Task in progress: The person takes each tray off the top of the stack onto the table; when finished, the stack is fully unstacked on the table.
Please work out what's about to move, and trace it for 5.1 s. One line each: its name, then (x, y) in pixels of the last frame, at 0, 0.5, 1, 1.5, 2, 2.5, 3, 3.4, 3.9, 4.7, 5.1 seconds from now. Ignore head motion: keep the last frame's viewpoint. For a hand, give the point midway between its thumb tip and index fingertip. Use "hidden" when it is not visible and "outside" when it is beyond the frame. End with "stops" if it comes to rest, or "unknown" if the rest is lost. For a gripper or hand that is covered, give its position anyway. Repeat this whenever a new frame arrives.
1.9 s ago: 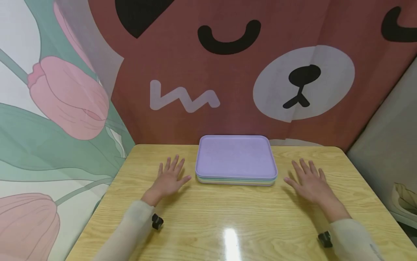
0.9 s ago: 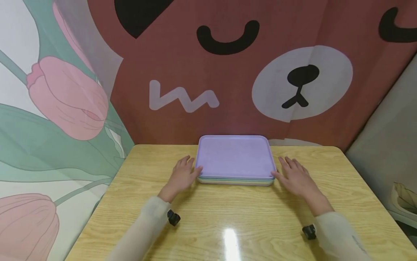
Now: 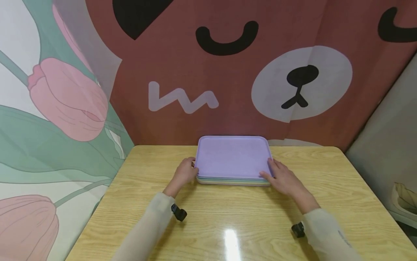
purple tray: (234, 157) (232, 154) (223, 155) (208, 153) (193, 149) (178, 151) (165, 152) (156, 152) (153, 156) (159, 161) (161, 162)
left hand: (197, 165) (196, 158) (186, 156) (172, 156) (156, 157) (140, 159) (127, 161) (118, 162) (115, 166) (121, 169) (124, 169)

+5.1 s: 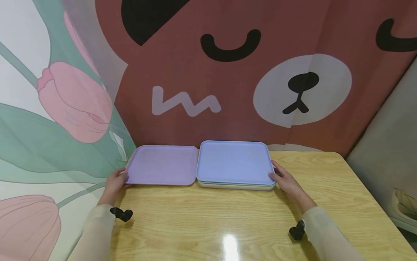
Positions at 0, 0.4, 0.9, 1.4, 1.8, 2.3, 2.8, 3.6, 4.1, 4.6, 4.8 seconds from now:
blue tray: (235, 162) (235, 162) (235, 162) (235, 162) (235, 162) (235, 162) (235, 162) (234, 159) (225, 161) (214, 166) (209, 167)
left hand: (126, 171) (130, 169) (152, 162) (183, 159) (196, 162) (201, 165) (200, 166) (200, 161) (190, 164) (177, 168) (171, 170)

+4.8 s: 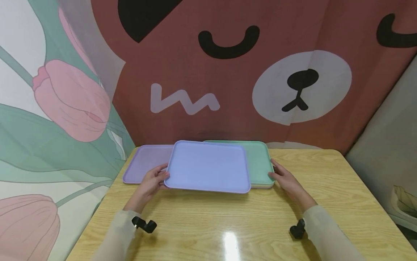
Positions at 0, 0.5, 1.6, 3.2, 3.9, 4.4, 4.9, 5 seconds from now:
blue tray: (208, 166) (193, 173) (161, 194) (144, 217) stops
left hand: (170, 169) (153, 176) (117, 200) (103, 219) (97, 219) (130, 195) (164, 177) (169, 175)

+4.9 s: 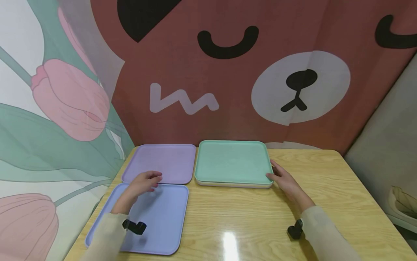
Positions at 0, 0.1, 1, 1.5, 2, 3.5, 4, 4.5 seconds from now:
green tray: (234, 161) (234, 161) (234, 161) (234, 161) (234, 160) (274, 161) (294, 163) (315, 166)
left hand: (163, 177) (168, 174) (195, 165) stops

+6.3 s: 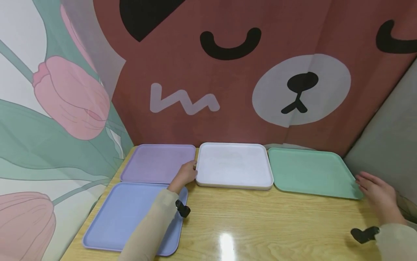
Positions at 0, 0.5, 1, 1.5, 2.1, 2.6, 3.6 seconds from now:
right hand: (360, 172) (314, 163) (288, 165) (277, 166) (272, 168) (272, 169) (280, 162)

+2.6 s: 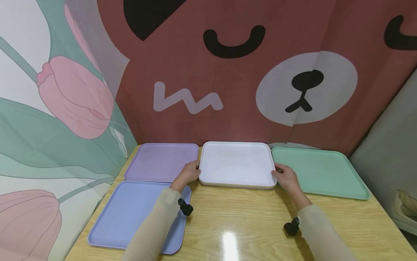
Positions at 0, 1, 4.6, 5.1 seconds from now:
right hand: (276, 168) (284, 162) unknown

